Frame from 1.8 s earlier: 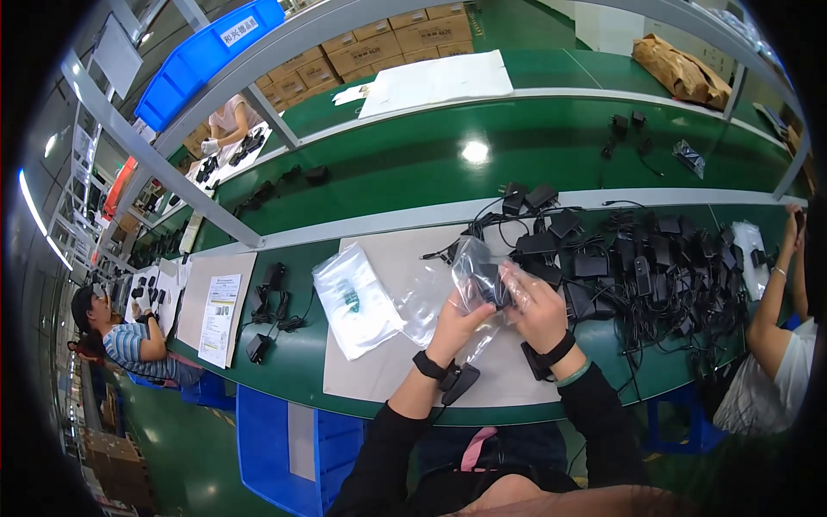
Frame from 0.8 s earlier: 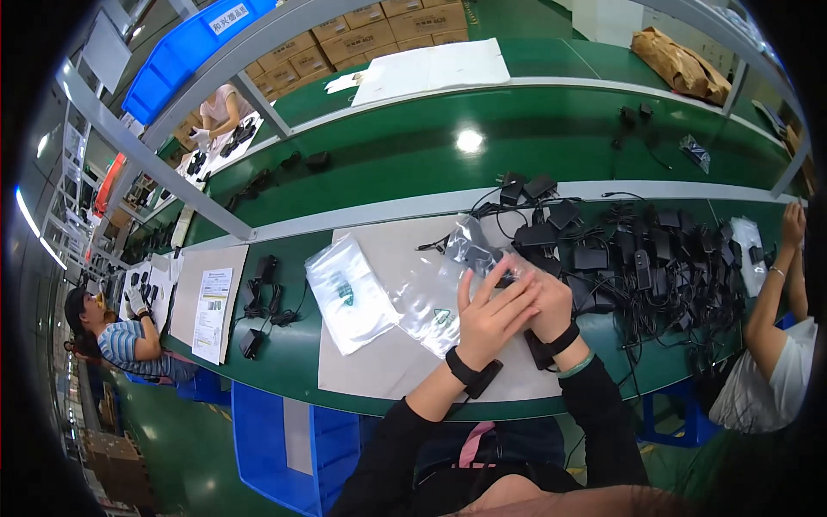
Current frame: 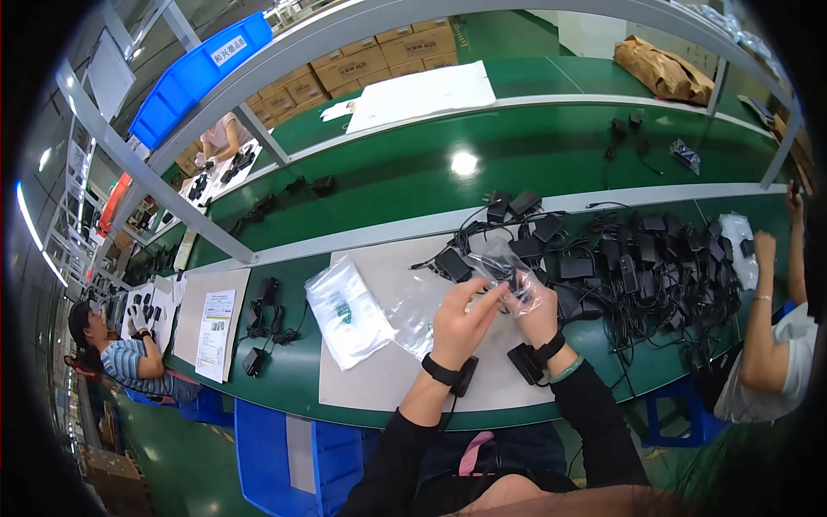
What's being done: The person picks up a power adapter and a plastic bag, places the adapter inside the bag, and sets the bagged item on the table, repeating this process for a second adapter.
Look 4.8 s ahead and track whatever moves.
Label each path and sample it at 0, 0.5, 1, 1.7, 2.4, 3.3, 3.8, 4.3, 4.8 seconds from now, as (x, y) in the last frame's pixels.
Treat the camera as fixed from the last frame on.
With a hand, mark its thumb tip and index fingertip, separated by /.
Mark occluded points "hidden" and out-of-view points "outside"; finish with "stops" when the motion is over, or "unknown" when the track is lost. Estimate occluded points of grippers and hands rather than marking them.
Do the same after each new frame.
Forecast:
black power adapter: (505, 275) (508, 275) (505, 277) (507, 282) (514, 273) (509, 276) (492, 293) (479, 297) (471, 295)
clear plastic bag: (501, 269) (507, 271) (507, 273) (507, 285) (514, 274) (510, 281) (495, 292) (486, 301) (486, 298)
left hand: (492, 299)/(496, 291) (494, 311)/(496, 306) (483, 302)/(484, 296) (478, 293)/(481, 285) (473, 294)/(474, 282) (464, 287)/(471, 280) (455, 289)/(455, 285) (472, 315)/(469, 297) (482, 311)/(476, 290)
right hand: (502, 288)/(510, 271) (505, 286)/(504, 285) (502, 294)/(502, 282) (501, 296)/(508, 272) (514, 286)/(513, 276) (514, 285)/(511, 274) (495, 305)/(497, 284) (487, 308)/(487, 287) (498, 304)/(492, 278)

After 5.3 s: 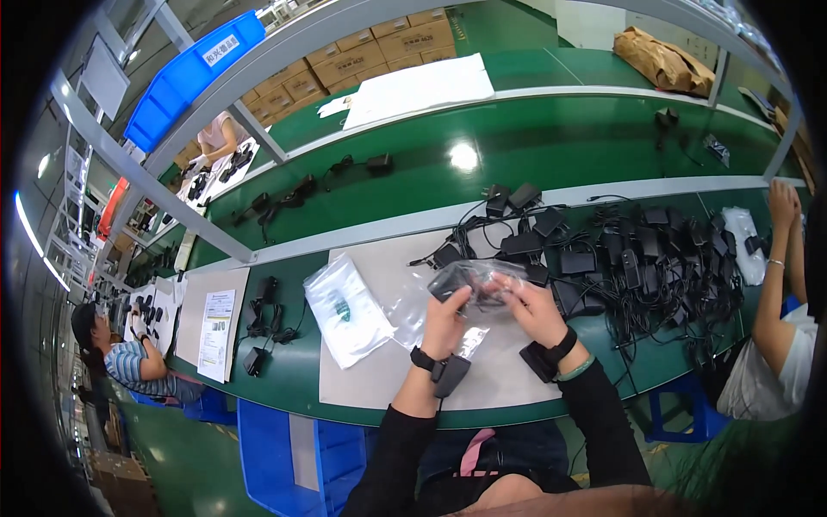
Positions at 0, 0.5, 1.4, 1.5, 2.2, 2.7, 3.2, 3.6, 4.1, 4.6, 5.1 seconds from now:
black power adapter: (455, 283) (456, 285) (447, 287) (446, 289) (462, 295) (463, 293) (475, 306) (530, 170) (587, 163) stops
clear plastic bag: (476, 283) (481, 285) (467, 285) (468, 286) (483, 297) (491, 290) (474, 303) (528, 173) (586, 163) stops
black power adapter: (379, 164) (379, 164) (379, 164) (379, 164) (379, 164) (379, 164) (379, 164) (379, 164) (379, 164) (337, 115) (346, 92)
left hand: (468, 291)/(471, 276) (473, 294)/(475, 279) (465, 291)/(466, 277) (460, 290)/(460, 278) (471, 304)/(470, 283) (477, 302)/(470, 279) (485, 315)/(481, 275) (409, 300)/(419, 290) (394, 309)/(397, 299) (412, 306)/(420, 298) (409, 299)/(414, 292)
right hand: (503, 300)/(495, 284) (518, 293)/(516, 282) (501, 311)/(494, 296) (502, 310)/(493, 297) (531, 267)/(505, 285) (548, 263)/(549, 257) (473, 334)/(478, 287) (530, 181)/(525, 159) (565, 157)/(570, 132) (453, 160)/(450, 141) (457, 124)/(450, 95)

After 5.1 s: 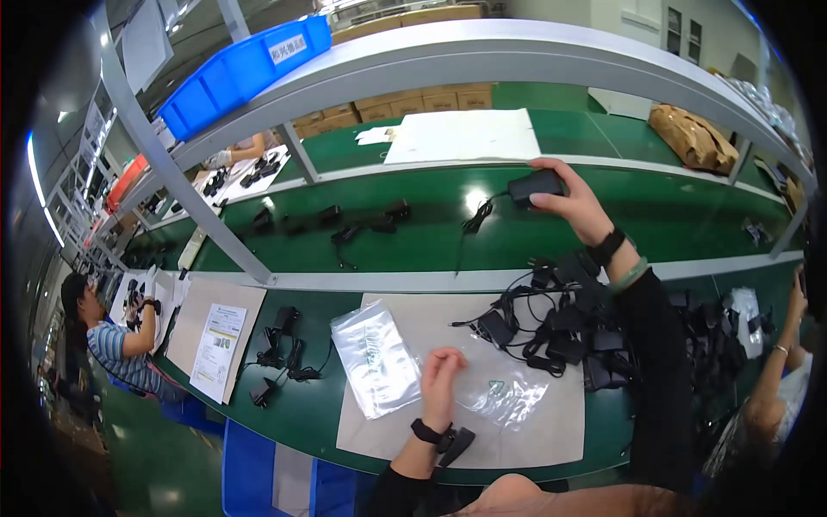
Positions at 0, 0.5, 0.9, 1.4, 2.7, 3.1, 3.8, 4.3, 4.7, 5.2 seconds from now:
black power adapter: (535, 189) (613, 306) (550, 355) (546, 356) (570, 333) (566, 335) (538, 350) (540, 353) (579, 335) (592, 333)
left hand: (451, 360)/(456, 353) (515, 350)/(530, 340) (508, 355)/(513, 342) (520, 366)/(518, 346) (523, 369)/(525, 353) (508, 371)/(511, 366) (515, 365)/(513, 348) (513, 367)/(515, 347) (486, 396)/(488, 379) (450, 368)/(441, 359)
right hand: (537, 201)/(531, 167) (601, 317)/(591, 282) (546, 368)/(553, 332) (538, 370)/(551, 338) (579, 334)/(557, 314) (569, 347)/(560, 312) (528, 374)/(537, 323) (531, 379)/(528, 332) (556, 341)/(564, 307) (565, 338)/(574, 304)

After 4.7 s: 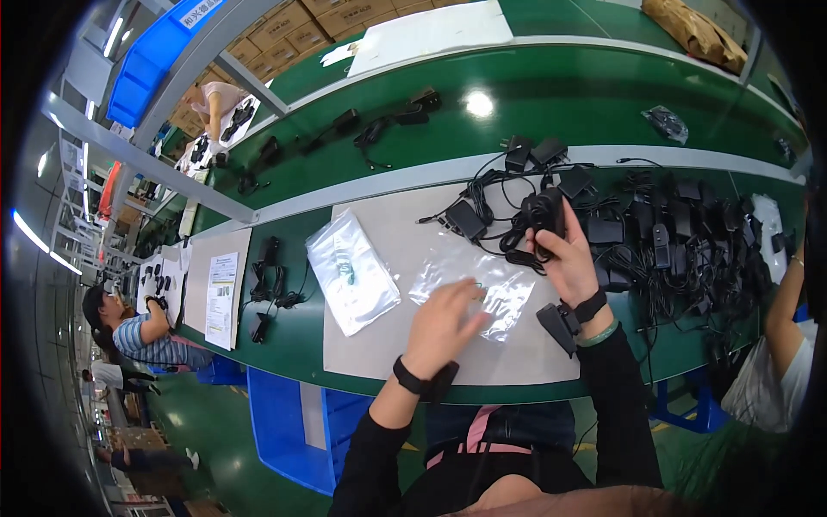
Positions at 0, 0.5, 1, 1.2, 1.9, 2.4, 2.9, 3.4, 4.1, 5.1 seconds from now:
black power adapter: (547, 220) (557, 217) (540, 251) (507, 278) (507, 259) (515, 269) (515, 260) (525, 259) (508, 271) (510, 250)
clear plastic bag: (478, 284) (483, 291) (436, 278) (472, 252) (483, 284) (491, 305) (485, 287) (488, 233) (476, 230) (483, 222)
left hand: (467, 302)/(466, 282) (433, 273)/(423, 263) (433, 259)/(419, 258) (477, 270)/(461, 266) (480, 295)/(481, 282) (487, 289)/(474, 284) (477, 274)/(467, 276) (461, 263)/(454, 257) (476, 280)/(474, 273) (489, 280)/(487, 279)
right hand: (540, 234)/(550, 193) (551, 230)/(561, 189) (542, 287)/(533, 216) (520, 318)/(495, 242) (506, 292)/(504, 226) (511, 309)/(502, 246) (507, 296)/(507, 231) (521, 270)/(545, 214) (502, 302)/(496, 249) (501, 268)/(516, 225)

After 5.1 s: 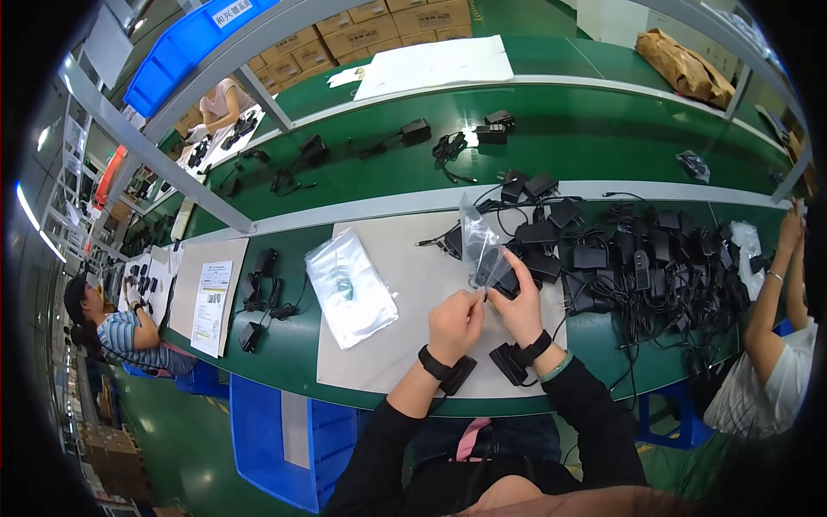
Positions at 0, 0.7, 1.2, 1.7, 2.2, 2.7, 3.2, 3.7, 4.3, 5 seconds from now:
black power adapter: (499, 273) (499, 273) (492, 272) (501, 260) (497, 271) (494, 269) (498, 265) (492, 266) (485, 270) (476, 258)
clear plastic bag: (481, 243) (484, 245) (475, 247) (488, 238) (495, 256) (493, 253) (493, 252) (486, 254) (481, 257) (474, 256)
left hand: (479, 300)/(478, 298) (475, 291)/(469, 292) (481, 295)/(470, 301) (480, 303)/(478, 296) (497, 299)/(493, 286) (486, 293)/(487, 272) (501, 302)/(493, 276) (496, 297)/(499, 286) (492, 301)/(492, 281) (484, 289)/(497, 278)

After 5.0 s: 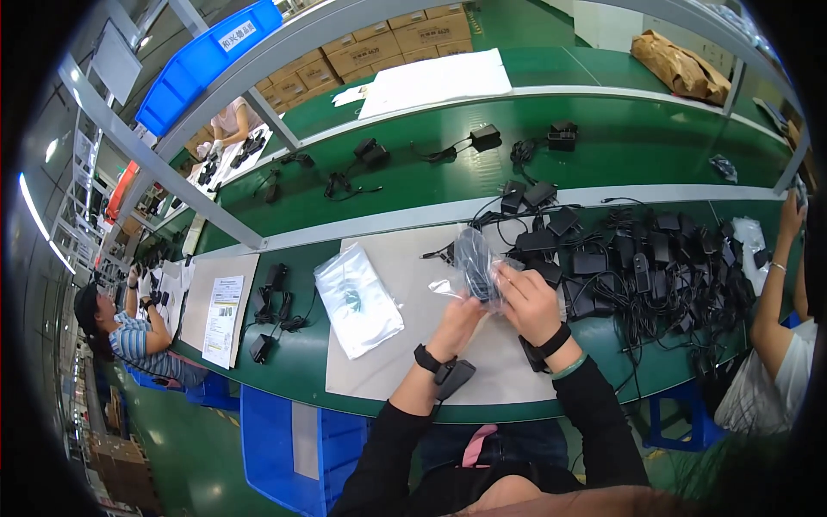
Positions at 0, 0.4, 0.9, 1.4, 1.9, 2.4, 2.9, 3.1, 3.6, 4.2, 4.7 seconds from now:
black power adapter: (477, 269) (485, 268) (493, 269) (502, 256) (512, 260) (526, 258) (508, 265) (511, 268) (510, 267) (493, 275) (486, 278)
clear plastic bag: (474, 266) (484, 268) (493, 267) (499, 252) (508, 252) (525, 251) (509, 259) (511, 268) (510, 267) (504, 277) (503, 276)
left hand: (485, 298)/(498, 288) (500, 306)/(504, 292) (511, 307)/(512, 297) (515, 302)/(509, 283) (502, 296)/(503, 292) (516, 301)/(514, 294) (480, 272)/(474, 268) (482, 284)/(476, 280) (476, 273)/(477, 260) (498, 294)/(500, 270) (504, 295)/(503, 273)
right hand: (506, 298)/(498, 271) (516, 293)/(511, 266) (516, 293)/(511, 266) (514, 290)/(520, 261) (518, 276)/(527, 252) (533, 266)/(526, 261) (514, 278)/(511, 268) (507, 287)/(507, 276) (516, 281)/(517, 261) (510, 287)/(516, 264) (518, 285)/(515, 266)

